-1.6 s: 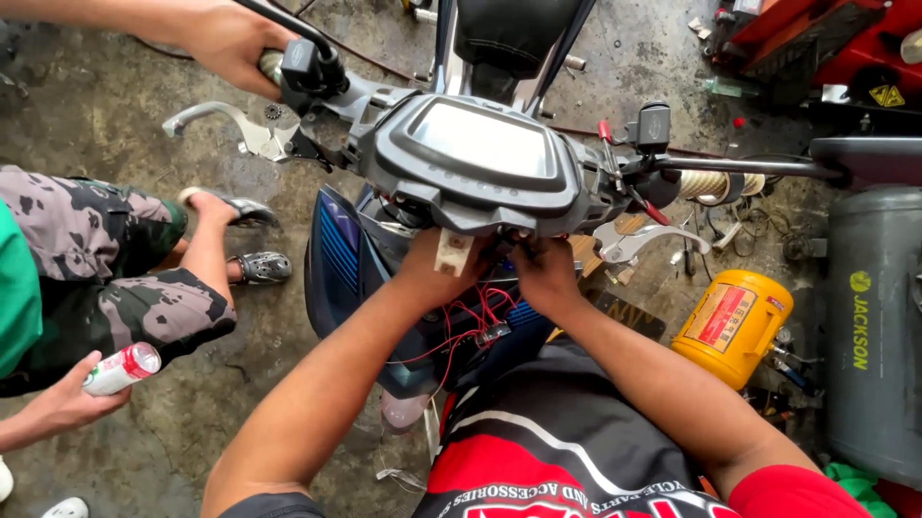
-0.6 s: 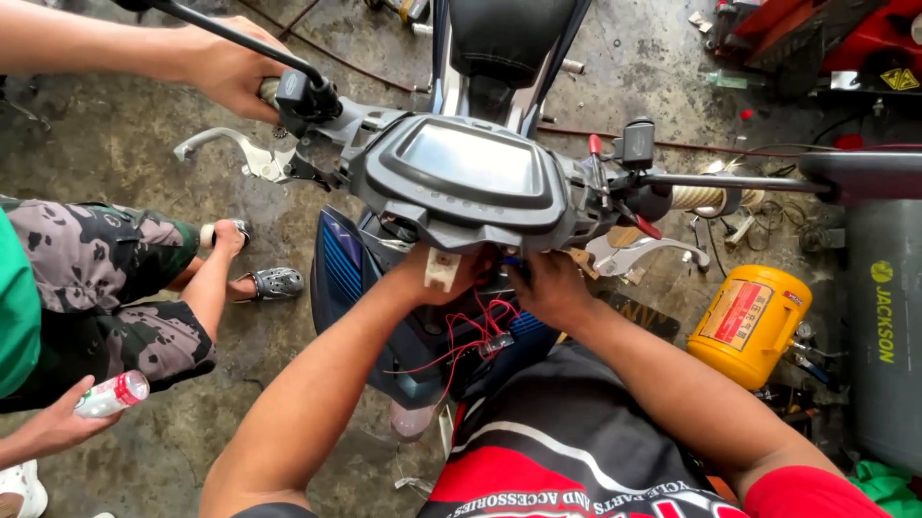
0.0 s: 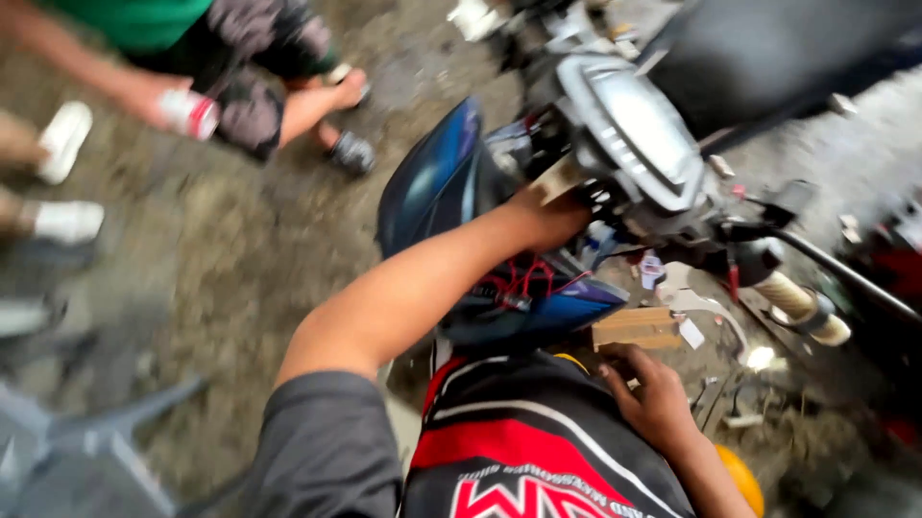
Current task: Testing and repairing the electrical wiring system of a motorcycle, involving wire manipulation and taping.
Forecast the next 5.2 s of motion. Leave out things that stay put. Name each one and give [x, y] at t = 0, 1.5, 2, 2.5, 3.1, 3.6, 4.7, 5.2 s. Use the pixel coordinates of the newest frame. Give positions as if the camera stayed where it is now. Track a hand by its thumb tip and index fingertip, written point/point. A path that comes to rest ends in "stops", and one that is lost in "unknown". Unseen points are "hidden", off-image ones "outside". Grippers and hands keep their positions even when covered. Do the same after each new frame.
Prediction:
right hand: [607, 372]/[606, 356] [552, 318]/[566, 307] [547, 324]/[553, 316] [794, 467]/[837, 413] [487, 267]/[489, 258] [575, 237]/[579, 230] [579, 236]/[592, 235] [572, 238]/[586, 236]

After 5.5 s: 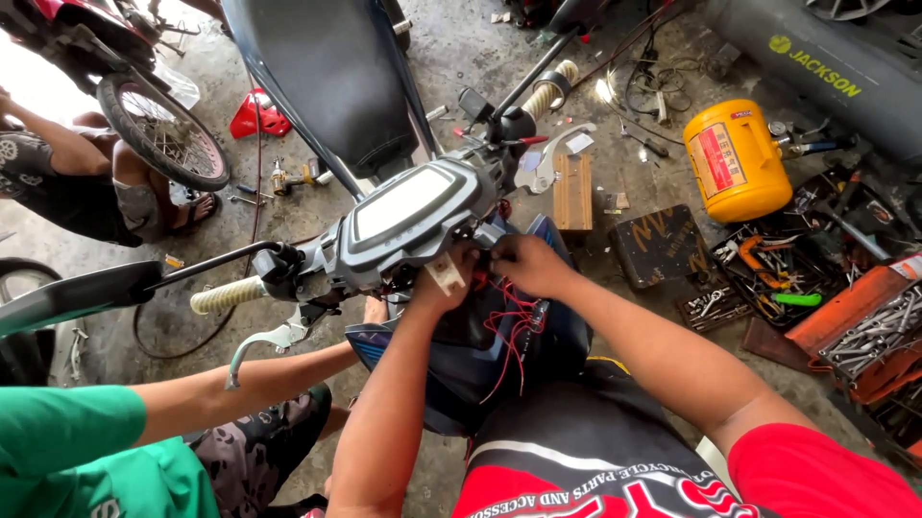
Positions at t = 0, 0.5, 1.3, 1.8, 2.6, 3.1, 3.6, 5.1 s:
left hand: [477, 253]/[476, 251] [477, 262]/[474, 250] [485, 254]/[481, 254] [489, 263]/[481, 255] [481, 272]/[486, 260] [490, 269]/[490, 250] [487, 270]/[486, 260] [494, 261]/[484, 240]
right hand: [489, 263]/[492, 260] [489, 251]/[487, 244] [498, 275]/[496, 279] [486, 264]/[481, 250] [488, 245]/[496, 247] [498, 253]/[499, 245] [493, 249]/[484, 241] [485, 240]/[490, 239]

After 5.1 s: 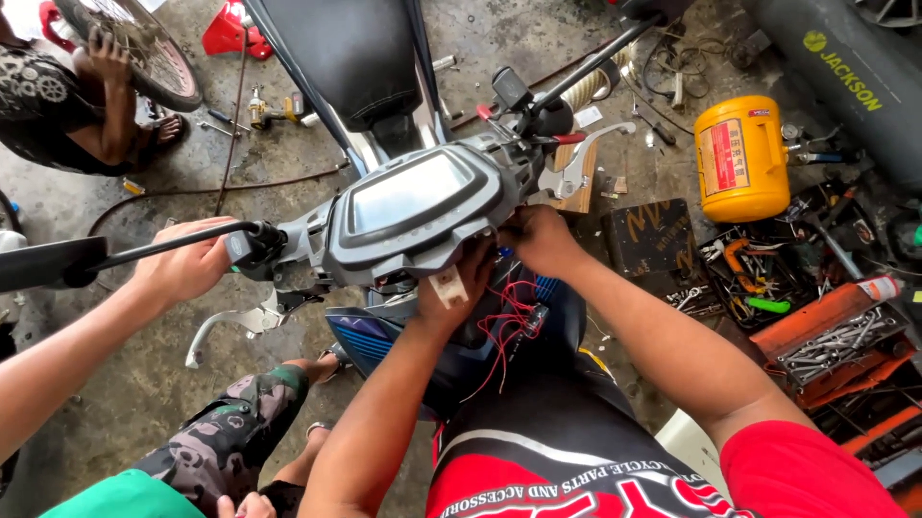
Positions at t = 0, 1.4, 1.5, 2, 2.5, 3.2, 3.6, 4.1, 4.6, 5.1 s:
left hand: [498, 261]/[491, 238] [483, 266]/[483, 244] [483, 268]/[483, 240] [483, 260]/[482, 235] [492, 262]/[494, 236] [487, 267]/[485, 243] [482, 264]/[482, 249] [499, 261]/[490, 235] [488, 257]/[486, 241] [486, 264]/[476, 256]
right hand: [491, 236]/[497, 235] [490, 257]/[494, 244] [489, 256]/[493, 242] [490, 262]/[487, 250] [495, 262]/[497, 246] [496, 256]/[494, 238] [496, 248]/[495, 243] [490, 240]/[496, 248] [492, 252]/[493, 250] [493, 254]/[495, 251]

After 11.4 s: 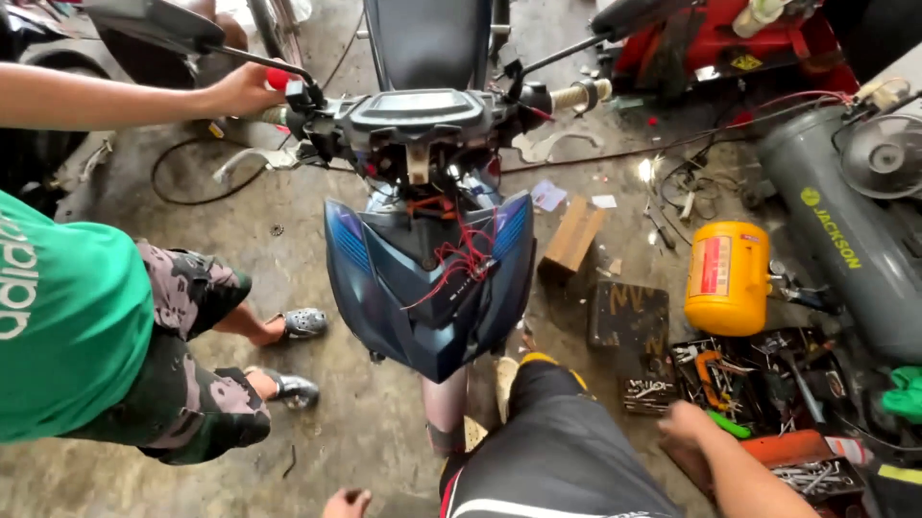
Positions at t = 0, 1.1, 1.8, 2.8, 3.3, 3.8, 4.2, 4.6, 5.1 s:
red wire bundle with small black module: [465, 268] [465, 268] [465, 268] [471, 228] stops
blue wire connector: hidden hidden hidden hidden hidden [450, 162] [458, 162] [467, 161] [472, 170]
left hand: [376, 483]/[365, 488] [521, 351]/[503, 352] [490, 175]/[473, 181] [475, 214]/[464, 207] [467, 183]/[461, 166] [448, 167]/[447, 163] [462, 160]/[457, 151] [470, 170]/[463, 155] [469, 178]/[463, 162]
right hand: [657, 424]/[671, 430] [655, 213]/[660, 217] [653, 256]/[658, 260] [493, 190]/[491, 179] [488, 186]/[485, 191] [482, 178]/[479, 186] [492, 182]/[484, 168] [487, 175]/[468, 159] [480, 156]/[479, 155]

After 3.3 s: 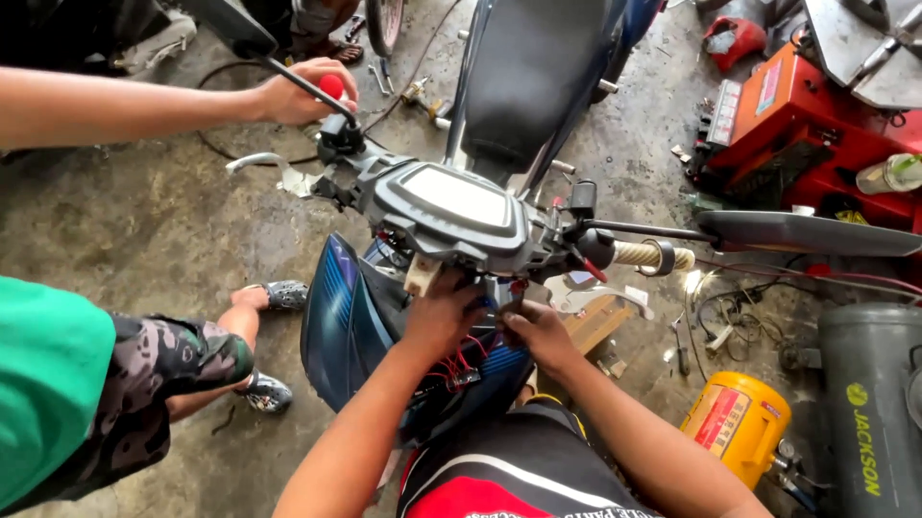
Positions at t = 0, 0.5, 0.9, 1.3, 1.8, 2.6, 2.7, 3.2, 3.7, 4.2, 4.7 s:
blue wire connector: hidden [473, 286] [482, 288] [492, 292] [496, 293] [497, 281] [498, 281] [499, 280] hidden hidden hidden
left hand: [483, 312]/[484, 289] [467, 293]/[470, 282] [485, 296]/[485, 282] [490, 305]/[489, 288] [488, 306]/[488, 288] [484, 278]/[486, 269] [485, 279]/[485, 273] [487, 279]/[484, 274] [490, 280]/[482, 273] [497, 283]/[490, 280] [492, 291]/[485, 276]
right hand: [506, 316]/[501, 318] [503, 309]/[497, 312] [514, 311]/[512, 288] [507, 317]/[497, 283] [512, 278]/[513, 273] [515, 277]/[506, 276] [514, 277]/[506, 276] [510, 269]/[508, 296] [505, 270]/[498, 273] [503, 276]/[500, 282] [506, 273]/[504, 284]

